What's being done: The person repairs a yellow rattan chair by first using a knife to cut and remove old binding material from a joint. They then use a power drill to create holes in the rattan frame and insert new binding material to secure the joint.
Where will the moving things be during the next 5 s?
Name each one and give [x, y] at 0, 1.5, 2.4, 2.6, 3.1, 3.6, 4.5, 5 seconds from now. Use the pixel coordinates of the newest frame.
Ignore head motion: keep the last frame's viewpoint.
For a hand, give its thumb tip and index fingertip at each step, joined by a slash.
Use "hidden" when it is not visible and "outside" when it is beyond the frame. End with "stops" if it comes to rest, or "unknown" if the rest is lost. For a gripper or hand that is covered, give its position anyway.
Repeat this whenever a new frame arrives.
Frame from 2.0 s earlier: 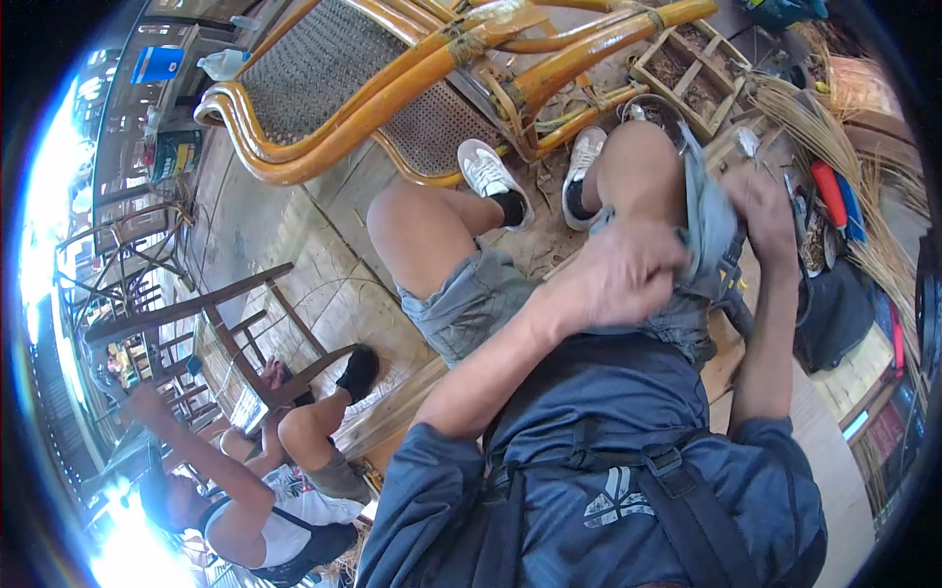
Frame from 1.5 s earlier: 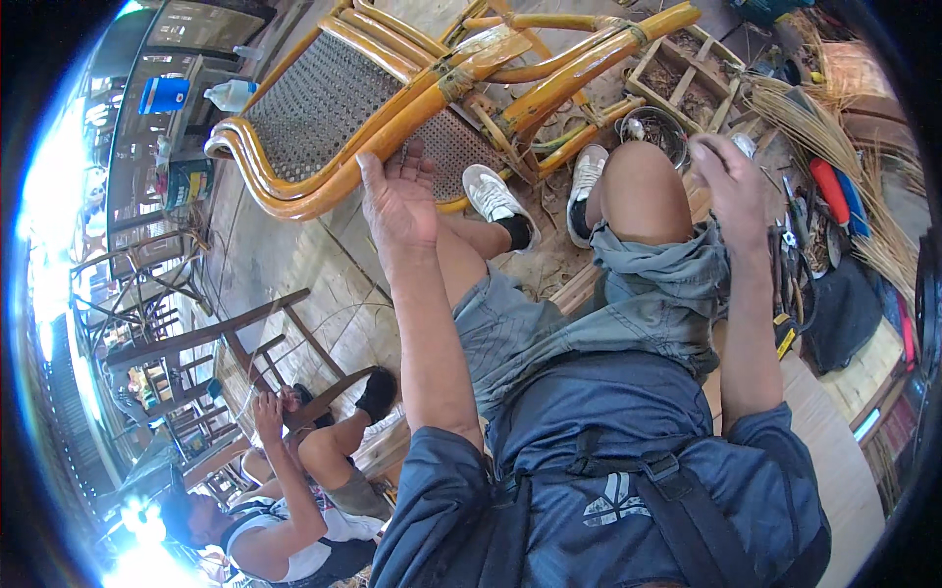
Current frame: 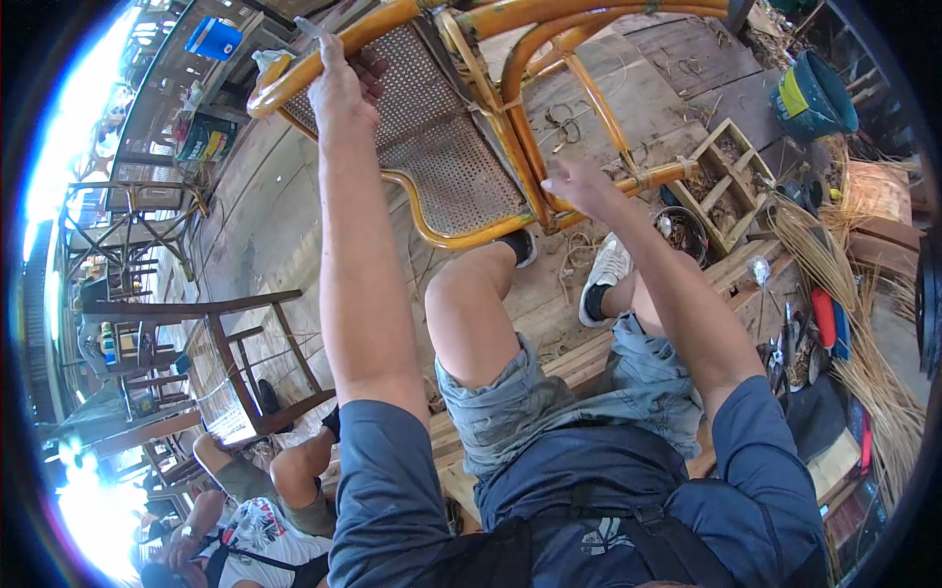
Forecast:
yellow rattan chair: [464, 110] [463, 101] [465, 109] [466, 110] [467, 119] [453, 124] [441, 132] [430, 125]
left hand: [329, 37]/[357, 49] [489, 122]/[460, 114] [438, 46]/[415, 52] [439, 47]/[416, 52] [453, 63]/[426, 64] [463, 82]/[433, 83] [390, 154]/[349, 156] [419, 178]/[377, 187]
right hand: [545, 177]/[559, 174] [496, 168]/[501, 180] [684, 132]/[677, 132] [686, 132]/[680, 132] [691, 141]/[680, 149] [691, 151]/[680, 160] [631, 250]/[637, 247] [665, 72]/[680, 20]

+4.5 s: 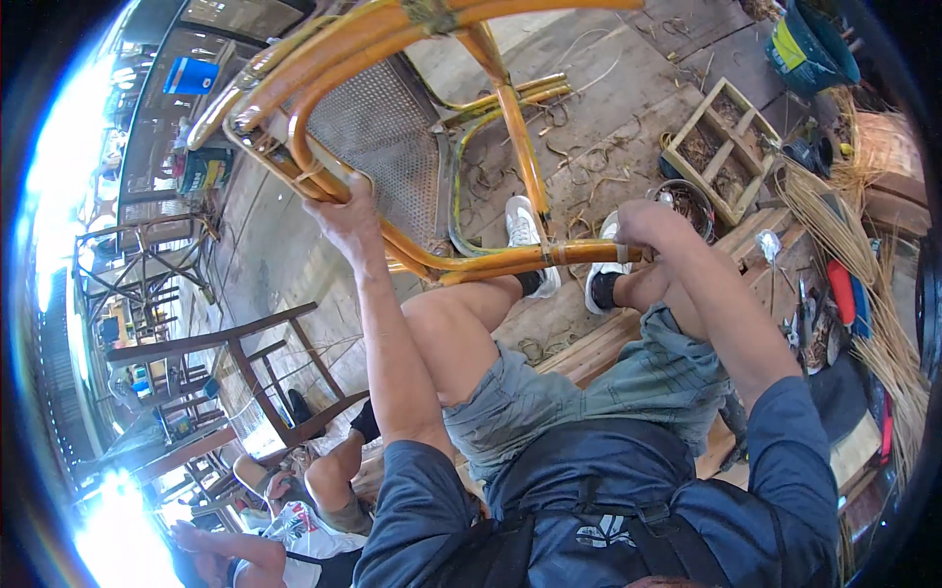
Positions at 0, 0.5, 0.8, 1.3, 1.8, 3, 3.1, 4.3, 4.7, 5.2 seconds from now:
yellow rattan chair: [412, 140] [393, 139] [389, 137] [387, 136] [385, 139] [395, 130] [391, 130] [378, 140] stops
left hand: [358, 176]/[322, 185] [390, 195]/[353, 209] [391, 192]/[361, 206] [390, 194]/[357, 203] [390, 193]/[359, 205] [427, 138]/[403, 115] [411, 114]/[412, 92] [374, 85]/[403, 60] [380, 82]/[404, 60] [385, 77]/[410, 56]
right hand: [625, 235]/[633, 231] [611, 44]/outside [599, 41]/outside [592, 39]/outside [594, 40]/outside outside outside outside/[625, 2] stops

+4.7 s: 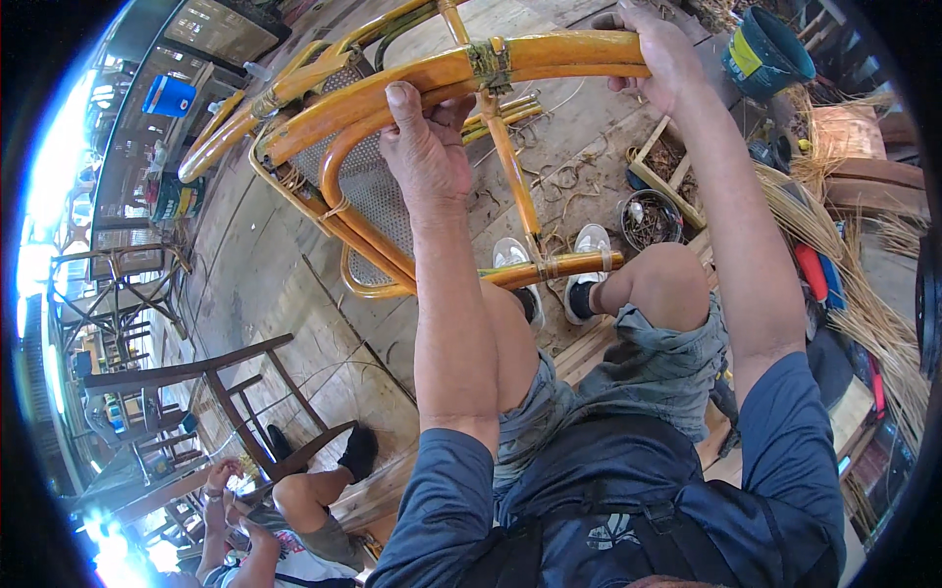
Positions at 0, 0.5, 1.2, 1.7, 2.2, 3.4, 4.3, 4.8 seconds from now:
yellow rattan chair: [380, 147] [379, 154] [382, 152] [383, 136] [389, 130] [394, 196] [382, 177] [383, 187]
left hand: [390, 90]/[406, 74] [395, 86]/[411, 71] [491, 73]/[484, 59] [427, 51]/[443, 47] [425, 55]/[440, 55] [450, 142]/[457, 141] [476, 194]/[478, 175] [504, 219]/[510, 202]
right hand: outside/[604, 25] outside/[602, 23] outside/[609, 8] outside/[584, 3] outside/[582, 9] [635, 75]/[608, 93] [620, 106]/[609, 115] [634, 112]/[618, 128]

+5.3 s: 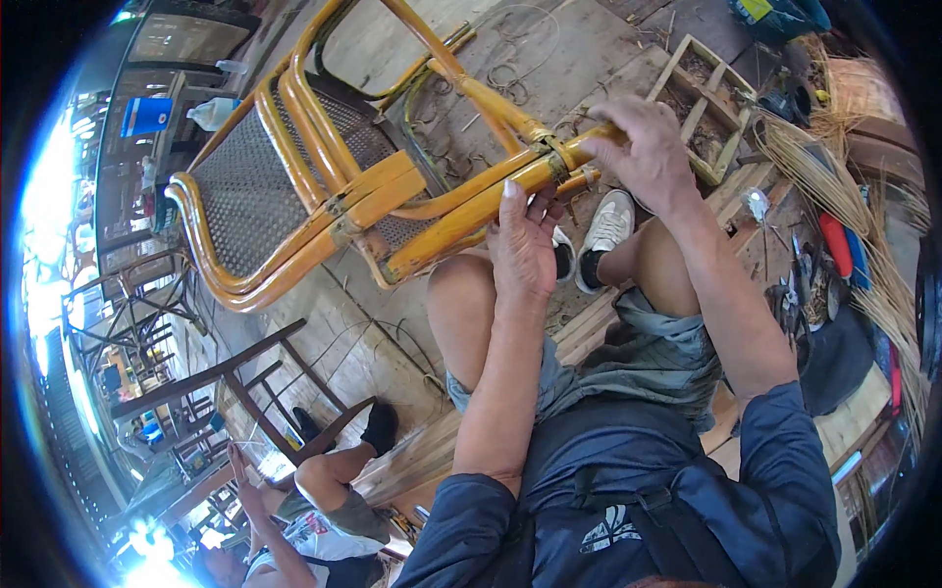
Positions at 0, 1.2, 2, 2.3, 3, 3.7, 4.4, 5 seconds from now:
yellow rattan chair: [361, 159] [378, 153] [466, 131] [457, 141] [385, 139] [370, 140] [374, 146] [373, 138]
black-handled knife: hidden hidden [803, 273] [803, 273] [810, 286] [630, 153] [618, 155] [618, 168]
left hand: [509, 185]/[522, 171] [519, 190]/[537, 179] [546, 187]/[515, 132] [525, 216]/[503, 157] [555, 219]/[510, 194] [575, 220]/[521, 190] [572, 223]/[524, 195] [572, 210]/[543, 162]
right hand: [595, 138]/[601, 108] [665, 161]/[669, 126] [762, 339]/[764, 332] [757, 343]/[762, 334] [809, 311]/[820, 295] [666, 192]/[677, 164] [656, 189]/[657, 155] [653, 208]/[669, 179]

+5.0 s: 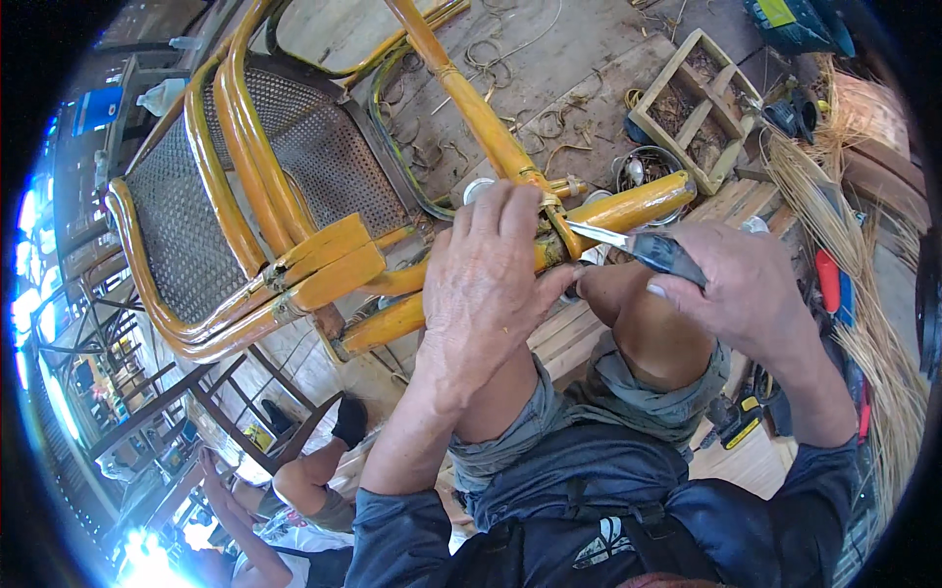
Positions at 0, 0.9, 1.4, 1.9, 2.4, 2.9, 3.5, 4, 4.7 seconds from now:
yellow rattan chair: [316, 173] [331, 169] [335, 168] [298, 183] [310, 186] [316, 182] [328, 167] [351, 158] [345, 155]
black-handled knife: [640, 245] [726, 219] [726, 226] [726, 206] [794, 301] [782, 313] hidden hidden hidden
left hand: [570, 270]/[539, 208] [562, 258]/[547, 207] [555, 217]/[533, 190] [535, 151]/[485, 166] [523, 286]/[490, 224] [519, 278]/[490, 232] [514, 286]/[493, 248] [518, 295]/[501, 234] [514, 128]/[517, 164]
right hand: [667, 283]/[690, 248] [714, 260]/[702, 238] [711, 260]/[702, 238] [730, 245]/[711, 227] [787, 317]/[797, 311] [778, 325]/[789, 320] [782, 330]/[794, 326] [787, 330]/[803, 325] [686, 177]/[658, 170]

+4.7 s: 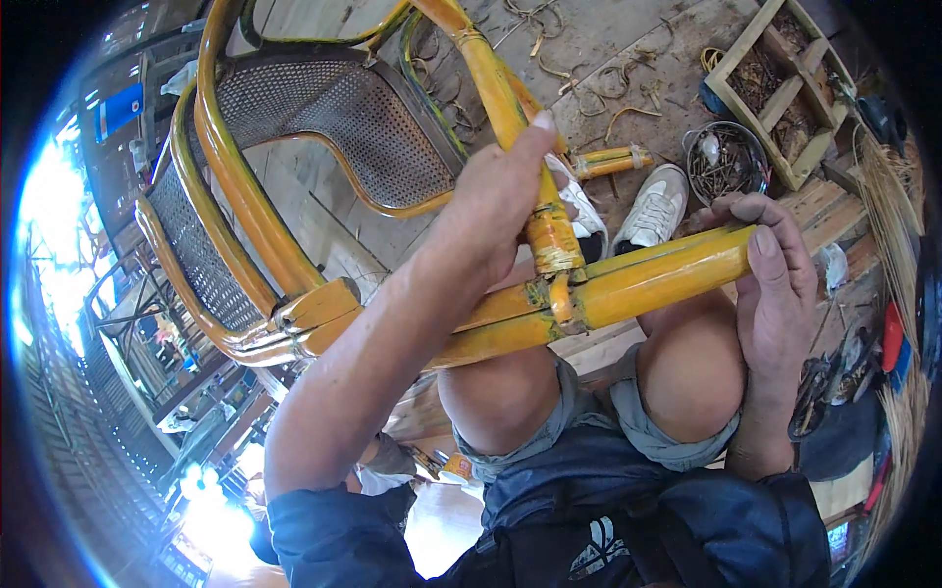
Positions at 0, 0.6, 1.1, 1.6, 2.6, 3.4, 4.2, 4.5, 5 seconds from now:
yellow rattan chair: [331, 191] [338, 175] [345, 172] [346, 178] [329, 202] [318, 210] [322, 205] [318, 207] [327, 198]
left hand: [545, 124]/[554, 164] [549, 133]/[543, 158] [546, 133]/[541, 154] [546, 130]/[548, 155] [550, 121]/[546, 146] [557, 116]/[539, 120] [559, 119]/[545, 120] [557, 108]/[540, 118] [561, 111]/[554, 110]
right hand: [764, 232]/[730, 203] [764, 249]/[730, 223] [765, 251]/[730, 226] [761, 247]/[728, 220] [771, 239]/[730, 203] [762, 212]/[732, 181] [770, 215]/[734, 180] [771, 218]/[735, 179] [763, 197]/[736, 168]

